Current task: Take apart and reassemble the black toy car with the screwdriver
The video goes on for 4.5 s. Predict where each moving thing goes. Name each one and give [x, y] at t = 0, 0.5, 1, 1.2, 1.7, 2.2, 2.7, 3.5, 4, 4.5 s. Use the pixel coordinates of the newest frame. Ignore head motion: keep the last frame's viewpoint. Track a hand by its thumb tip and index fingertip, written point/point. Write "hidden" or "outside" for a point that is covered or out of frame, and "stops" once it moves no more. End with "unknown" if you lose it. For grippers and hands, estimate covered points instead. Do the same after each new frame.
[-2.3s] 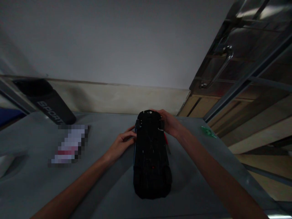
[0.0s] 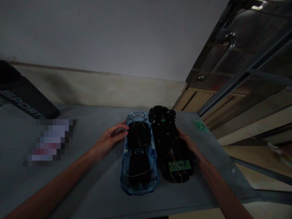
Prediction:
left hand: [129, 131]/[127, 131] [129, 132]/[128, 128] [130, 131]/[128, 127] [130, 132]/[129, 128] [130, 132]/[129, 127] [130, 132]/[129, 127] [129, 132]/[129, 127] [130, 131]/[128, 117] stops
right hand: [174, 136]/[168, 130] [174, 135]/[166, 131] [174, 136]/[166, 129] [174, 136]/[167, 129] [174, 137]/[168, 130] [175, 137]/[168, 132] [174, 136]/[170, 135] [176, 135]/[173, 135] [176, 136]/[172, 132] [176, 136]/[173, 136]

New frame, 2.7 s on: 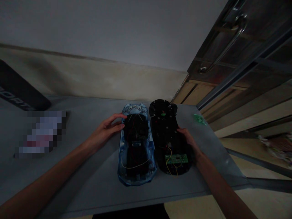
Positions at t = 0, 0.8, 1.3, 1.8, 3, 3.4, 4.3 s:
left hand: [126, 124]/[126, 119] [126, 123]/[125, 109] stops

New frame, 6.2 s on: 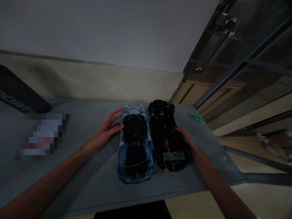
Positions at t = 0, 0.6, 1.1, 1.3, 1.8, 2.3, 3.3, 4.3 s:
black toy car chassis: [167, 136] [167, 137] [167, 137] [167, 137] [168, 136] [181, 131] [176, 132] [177, 130]
right hand: [171, 127]/[167, 127] [171, 127]/[165, 126] [171, 127]/[166, 127] [172, 128]/[166, 126] [172, 127]/[170, 129] [183, 121]/[176, 125] [182, 118]/[166, 123] [183, 119]/[167, 123]

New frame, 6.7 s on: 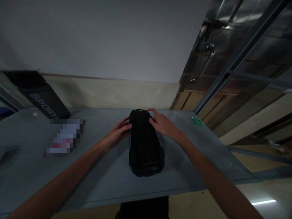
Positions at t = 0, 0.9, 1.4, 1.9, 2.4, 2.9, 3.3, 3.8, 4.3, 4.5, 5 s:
right hand: [149, 119]/[146, 113] [159, 142]/[159, 142] [160, 140]/[160, 140] [157, 133]/[158, 135] [157, 135]/[157, 136] [160, 141]/[160, 143] [156, 134]/[156, 135] [153, 133]/[153, 134] [152, 133]/[154, 132] stops

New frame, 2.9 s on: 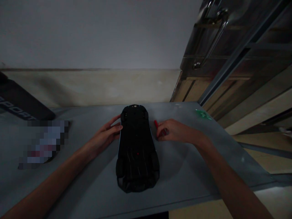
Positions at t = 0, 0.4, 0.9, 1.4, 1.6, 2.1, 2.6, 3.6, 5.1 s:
right hand: [157, 140]/[157, 142] [150, 135]/[152, 135] [147, 133]/[148, 134] [146, 134]/[149, 131] [145, 133]/[149, 130] [147, 134]/[150, 129] [176, 125]/[176, 127] [131, 133]/[132, 135] [155, 123]/[152, 121]

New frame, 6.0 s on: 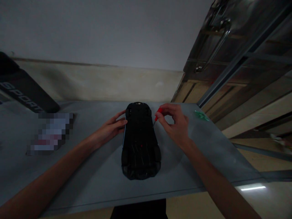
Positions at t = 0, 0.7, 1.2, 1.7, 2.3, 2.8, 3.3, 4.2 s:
right hand: [156, 113]/[158, 109] [157, 114]/[150, 112] [156, 116]/[150, 111] [156, 116]/[149, 111] [157, 114]/[150, 109] [156, 115]/[149, 111] [157, 114]/[149, 112] [160, 112]/[154, 112]

